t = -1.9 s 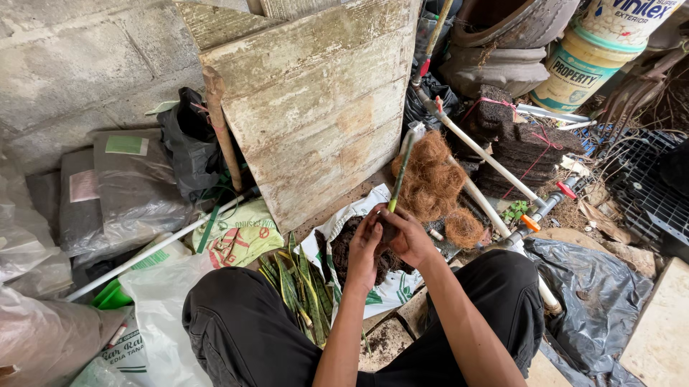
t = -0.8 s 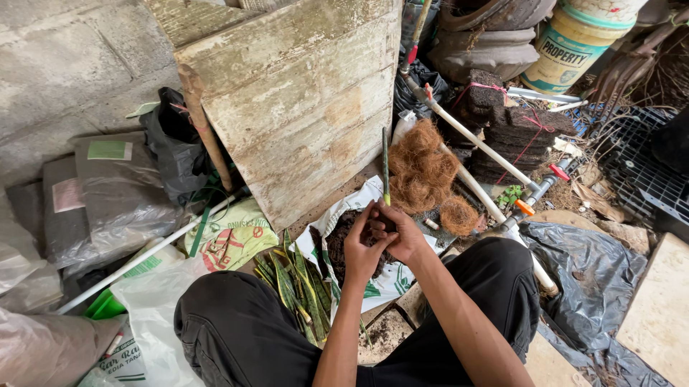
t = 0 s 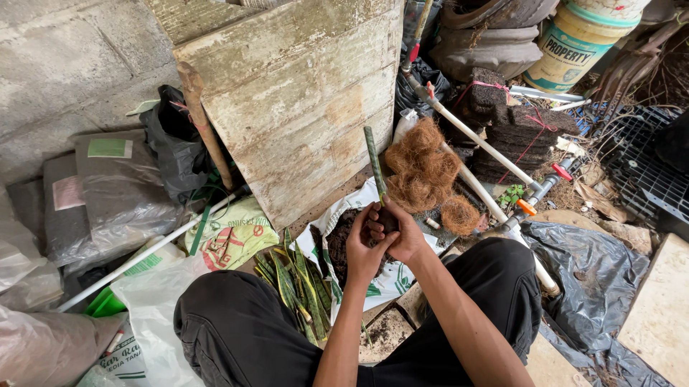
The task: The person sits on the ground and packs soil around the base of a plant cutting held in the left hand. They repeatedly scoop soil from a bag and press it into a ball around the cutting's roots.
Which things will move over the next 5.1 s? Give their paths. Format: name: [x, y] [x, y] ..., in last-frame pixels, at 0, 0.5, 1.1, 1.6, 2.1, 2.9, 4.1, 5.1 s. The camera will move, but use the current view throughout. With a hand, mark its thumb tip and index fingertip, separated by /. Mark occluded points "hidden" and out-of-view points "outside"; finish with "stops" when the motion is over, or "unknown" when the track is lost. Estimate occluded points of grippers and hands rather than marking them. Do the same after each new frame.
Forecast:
snake plant cutting with soil ball: [382, 192] [385, 191] [393, 188] [392, 187] [396, 189] [399, 195] stops
left hand: [400, 234]/[374, 203] [397, 229]/[379, 204] [411, 238]/[388, 201] [403, 236]/[377, 199] [403, 234]/[384, 205] [406, 244]/[387, 215] [392, 234]/[371, 203] [401, 239]/[383, 208]
right hand: [388, 196]/[381, 209] [392, 199]/[387, 204] [402, 187]/[396, 214] [388, 208]/[383, 204] [404, 191]/[390, 203] [383, 197]/[398, 217] [387, 196]/[380, 200] [386, 203]/[388, 216]

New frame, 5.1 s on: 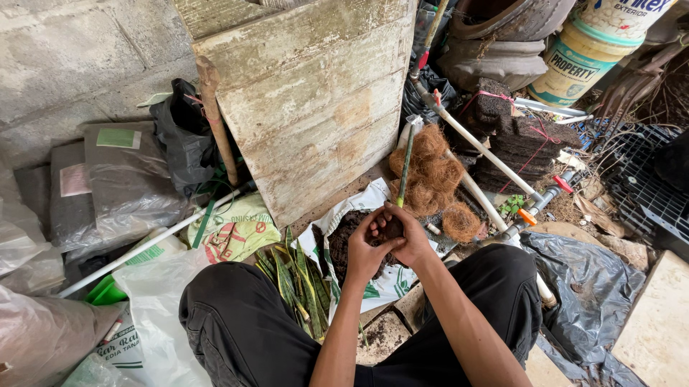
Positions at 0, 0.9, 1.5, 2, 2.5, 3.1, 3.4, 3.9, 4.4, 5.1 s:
snake plant cutting with soil ball: [401, 198] [365, 204] [332, 216] [323, 222] [332, 219] [361, 212] [364, 214] [359, 214] [348, 213] [352, 213]
left hand: [404, 241]/[387, 211] [367, 218]/[373, 220] [348, 228]/[338, 225] [342, 230]/[337, 237] [345, 229]/[341, 232] [379, 222]/[374, 219] [381, 224]/[379, 223] [379, 225]/[374, 230] [367, 223]/[367, 223] [375, 224]/[371, 225]
right hand: [390, 206]/[392, 218] [387, 203]/[369, 211] [376, 259]/[380, 248] [352, 254]/[361, 241] [363, 242]/[362, 233] [379, 228]/[377, 217] [381, 231]/[383, 219] [383, 229]/[383, 215] [380, 223]/[382, 215] [384, 214]/[380, 209]

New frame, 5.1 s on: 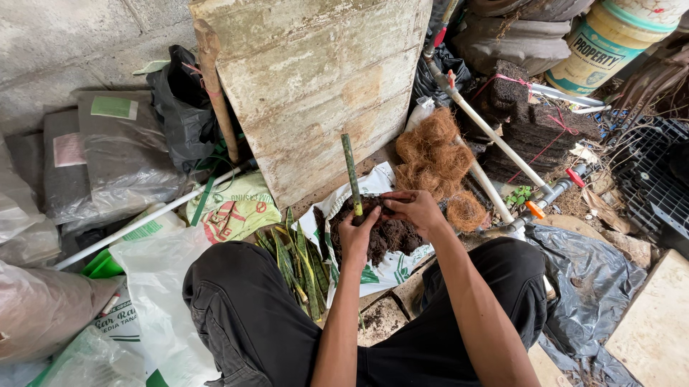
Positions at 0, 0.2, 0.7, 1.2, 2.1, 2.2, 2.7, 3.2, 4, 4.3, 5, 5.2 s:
snake plant cutting with soil ball: [356, 199] [355, 199] [358, 199] [358, 199] [355, 200] [349, 199] [354, 197] [358, 198] [369, 190] [388, 192] [402, 186] [405, 185]
left hand: [379, 211]/[375, 212] [377, 211]/[374, 212] [373, 212]/[373, 205] [375, 208]/[375, 200] [370, 205]/[370, 195] [365, 204]/[367, 196] [360, 206]/[370, 198] [370, 210]/[358, 200] [371, 206]/[360, 191] [384, 209]/[371, 195] [403, 220]/[379, 198] [405, 223]/[383, 201]
right hand: [390, 202]/[385, 196] [387, 207]/[384, 198] [394, 196]/[388, 196] [396, 200]/[389, 199] [388, 205]/[385, 198] [391, 196]/[387, 196] [393, 195]/[387, 191] [394, 196]/[389, 187] [388, 200]/[381, 197] [394, 196]/[384, 199] [392, 189]/[388, 198] [395, 186]/[395, 202]

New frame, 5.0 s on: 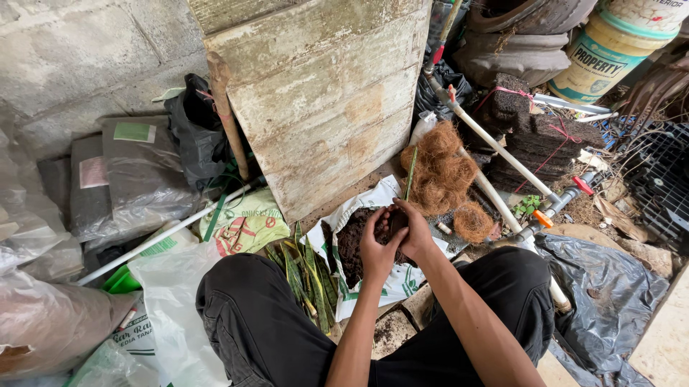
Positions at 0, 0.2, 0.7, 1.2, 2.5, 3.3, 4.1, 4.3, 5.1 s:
left hand: [408, 230]/[384, 209] [410, 233]/[388, 212] [394, 229]/[381, 210] [409, 234]/[392, 211] [407, 234]/[393, 208] [405, 239]/[392, 213] [416, 242]/[399, 212] [411, 238]/[397, 211] [410, 233]/[393, 208]
right hand: [397, 199]/[394, 209] [400, 197]/[400, 212] [396, 204]/[384, 198] [399, 196]/[407, 211] [393, 201]/[391, 203] [395, 197]/[386, 206] [395, 201]/[396, 211] [395, 201]/[390, 207] [395, 203]/[403, 219]

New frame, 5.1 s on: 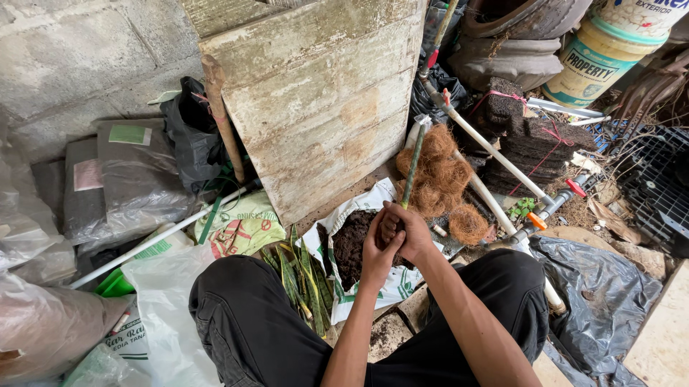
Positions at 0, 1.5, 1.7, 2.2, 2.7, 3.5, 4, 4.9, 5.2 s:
snake plant cutting with soil ball: [406, 199] [385, 199] [391, 197] [395, 197] [388, 196] [402, 196] [398, 199] [396, 195] [393, 193]
left hand: [404, 233]/[387, 209] [399, 236]/[385, 214] [405, 238]/[388, 217] [405, 239]/[391, 216] [386, 232]/[387, 216] [399, 238]/[389, 212] [387, 239]/[384, 212] [413, 241]/[391, 211] [397, 235]/[392, 213]
right hand: [389, 203]/[398, 219] [390, 205]/[381, 213] [389, 203]/[395, 220] [393, 203]/[391, 215] [386, 209]/[376, 202] [395, 205]/[380, 201] [396, 211]/[379, 202] [396, 201]/[397, 217] [395, 205]/[389, 206]

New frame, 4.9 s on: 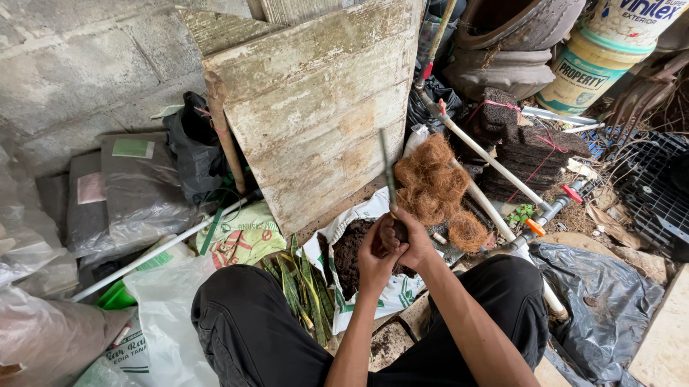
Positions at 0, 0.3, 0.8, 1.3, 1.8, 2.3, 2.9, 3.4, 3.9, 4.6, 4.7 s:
left hand: [410, 247]/[388, 218] [394, 242]/[389, 220] [406, 249]/[390, 223] [402, 243]/[397, 227] [390, 241]/[393, 230] [383, 238]/[384, 226] [416, 251]/[388, 223] [406, 246]/[392, 226] stops
right hand: [392, 208]/[394, 224] [392, 212]/[386, 214] [386, 213]/[391, 225] [396, 209]/[401, 228] [384, 216]/[380, 219] [387, 214]/[379, 224] [387, 211]/[387, 228] [384, 209]/[385, 227] [379, 219]/[386, 234] [386, 212]/[383, 224] [383, 215]/[387, 229]

